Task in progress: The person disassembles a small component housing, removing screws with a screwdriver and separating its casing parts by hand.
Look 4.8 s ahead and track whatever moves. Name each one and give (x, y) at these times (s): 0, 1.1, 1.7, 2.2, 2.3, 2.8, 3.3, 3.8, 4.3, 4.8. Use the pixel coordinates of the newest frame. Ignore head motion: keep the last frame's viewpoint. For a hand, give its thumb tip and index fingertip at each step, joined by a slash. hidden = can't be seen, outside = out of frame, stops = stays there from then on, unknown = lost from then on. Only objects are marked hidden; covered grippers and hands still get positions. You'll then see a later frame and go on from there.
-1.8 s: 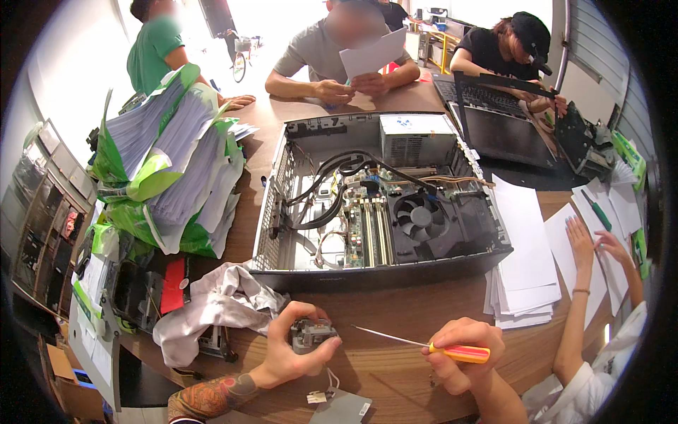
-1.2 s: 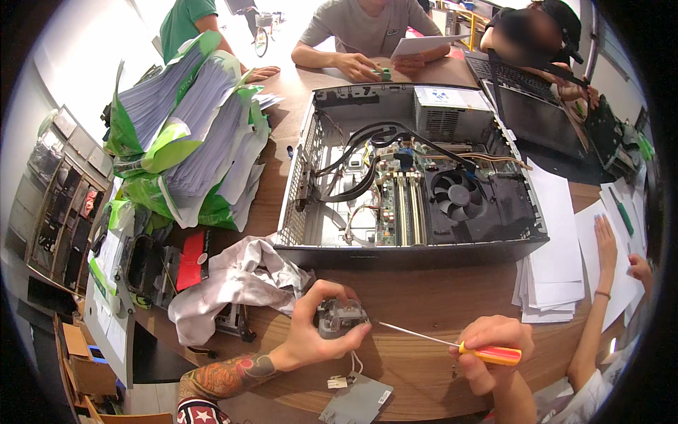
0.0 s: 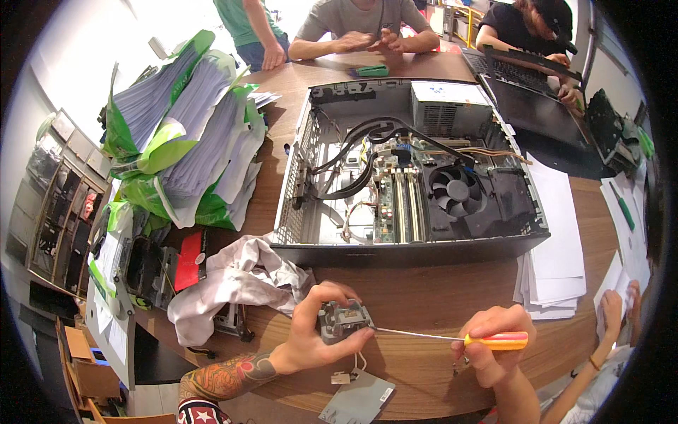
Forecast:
yellow and red screwdriver: (464, 339) (450, 347) (456, 343) (457, 339) (458, 340) (457, 339) (456, 341) stops
right hand: (466, 343)/(481, 329) (450, 348)/(459, 341) (462, 342)/(470, 335) (464, 336)/(474, 332) (464, 337)/(475, 333) (464, 336)/(475, 331) (463, 338)/(475, 332) (464, 339)/(476, 333) stops

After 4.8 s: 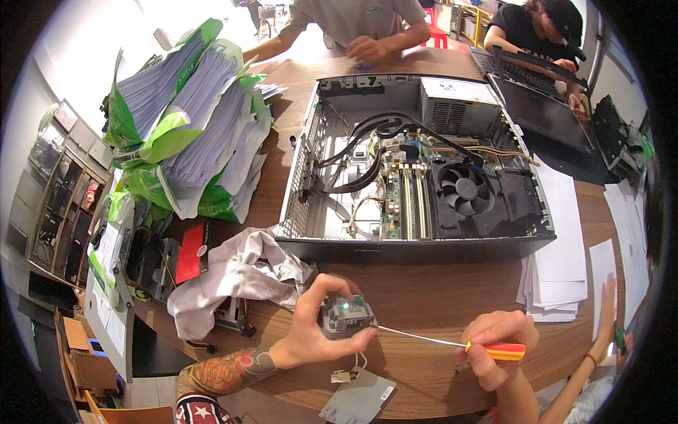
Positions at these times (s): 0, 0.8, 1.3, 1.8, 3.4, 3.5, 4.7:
yellow and red screwdriver: (464, 346) (464, 347) (465, 347) (466, 344) (462, 351) (462, 351) (453, 363)
right hand: (468, 343)/(482, 338) (469, 346)/(481, 338) (470, 345)/(481, 338) (470, 343)/(485, 336) (467, 351)/(478, 345) (468, 351)/(479, 345) (450, 370)/(467, 360)

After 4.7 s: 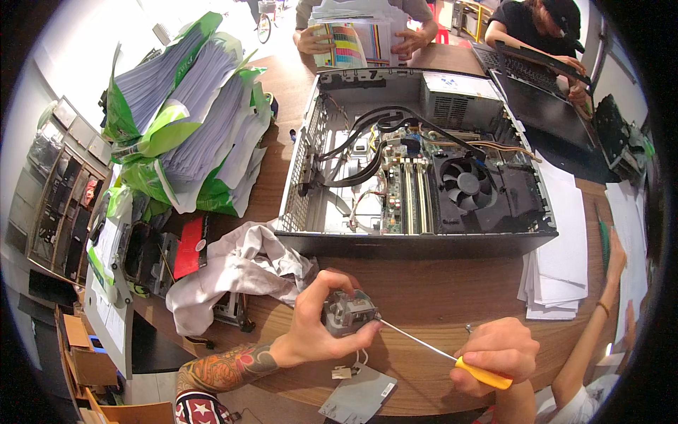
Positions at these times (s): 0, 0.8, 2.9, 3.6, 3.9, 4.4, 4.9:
yellow and red screwdriver: (456, 360) (461, 354) (461, 353) (484, 317) (474, 314) (466, 308) (473, 304)
left hand: (376, 323)/(353, 292) (376, 322)/(351, 290) (371, 327)/(352, 289) (368, 312)/(356, 284) (361, 304)/(356, 284) (357, 302)/(355, 279) (331, 346)/(346, 329)
right hand: (452, 367)/(470, 358) (462, 362)/(475, 352) (465, 363)/(476, 350) (491, 307)/(500, 311) (470, 301)/(483, 311) (470, 296)/(485, 305) (462, 297)/(476, 304)

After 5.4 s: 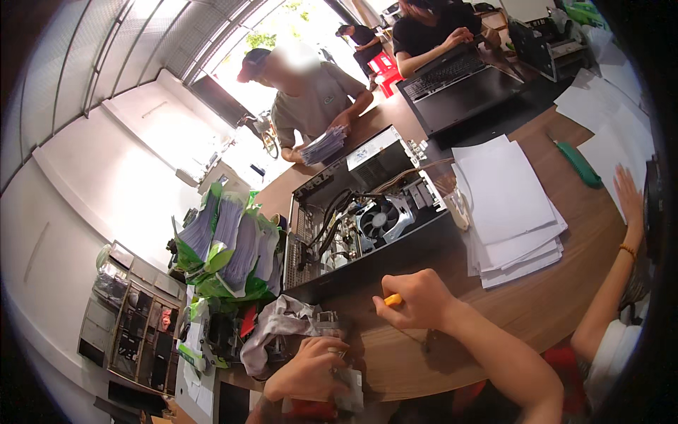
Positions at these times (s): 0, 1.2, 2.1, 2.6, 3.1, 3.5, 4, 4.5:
yellow and red screwdriver: (389, 302) (403, 288) (412, 280) (410, 285) (406, 288) stops
small gray lamp housing with white wires: (328, 328) (328, 328) (339, 317) (352, 320) (356, 321) stops
left hand: (342, 385)/(344, 365) (325, 356)/(319, 341) (353, 313)/(342, 292) (368, 318)/(358, 300) (367, 316)/(361, 306) stops
right hand: (378, 300)/(394, 297) (395, 284)/(411, 285) (410, 267)/(424, 276) (408, 269)/(421, 278) (405, 274)/(417, 282) stops

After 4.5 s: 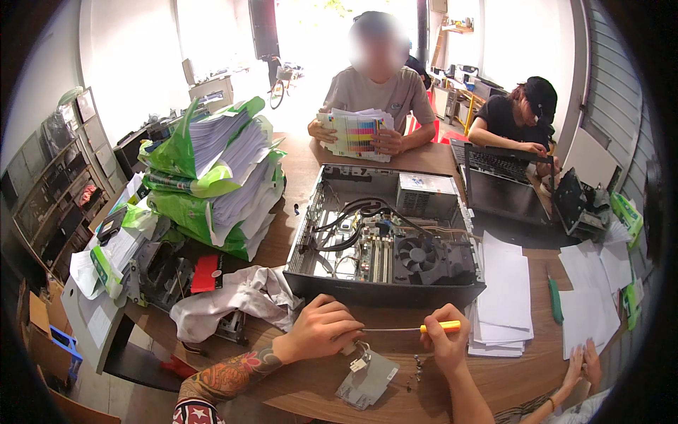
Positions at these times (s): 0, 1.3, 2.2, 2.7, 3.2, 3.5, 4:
right hand: (426, 318)/(430, 326) (416, 323)/(420, 323) (419, 321)/(424, 322) (414, 333)/(419, 331) stops

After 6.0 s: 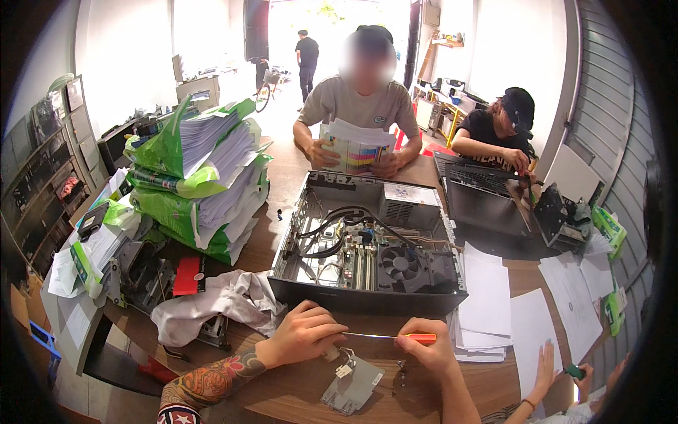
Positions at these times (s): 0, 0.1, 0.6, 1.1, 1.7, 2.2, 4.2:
yellow and red screwdriver: (396, 337) (397, 337) (395, 337) (395, 338) (404, 333) (404, 337) (418, 327)
small gray lamp housing with white wires: (326, 347) (327, 347) (327, 346) (327, 347) (319, 338) (324, 346) (320, 330)
left hand: (342, 338)/(343, 330) (343, 338)/(343, 329) (343, 338)/(343, 329) (343, 340)/(344, 328) (337, 339)/(343, 317) (341, 336)/(338, 333) (261, 312)/(258, 301)
right hand: (399, 340)/(401, 340) (399, 340)/(401, 340) (398, 340)/(401, 340) (399, 341)/(401, 341) (411, 336)/(411, 338) (409, 339)/(409, 341) (424, 329)/(426, 333)

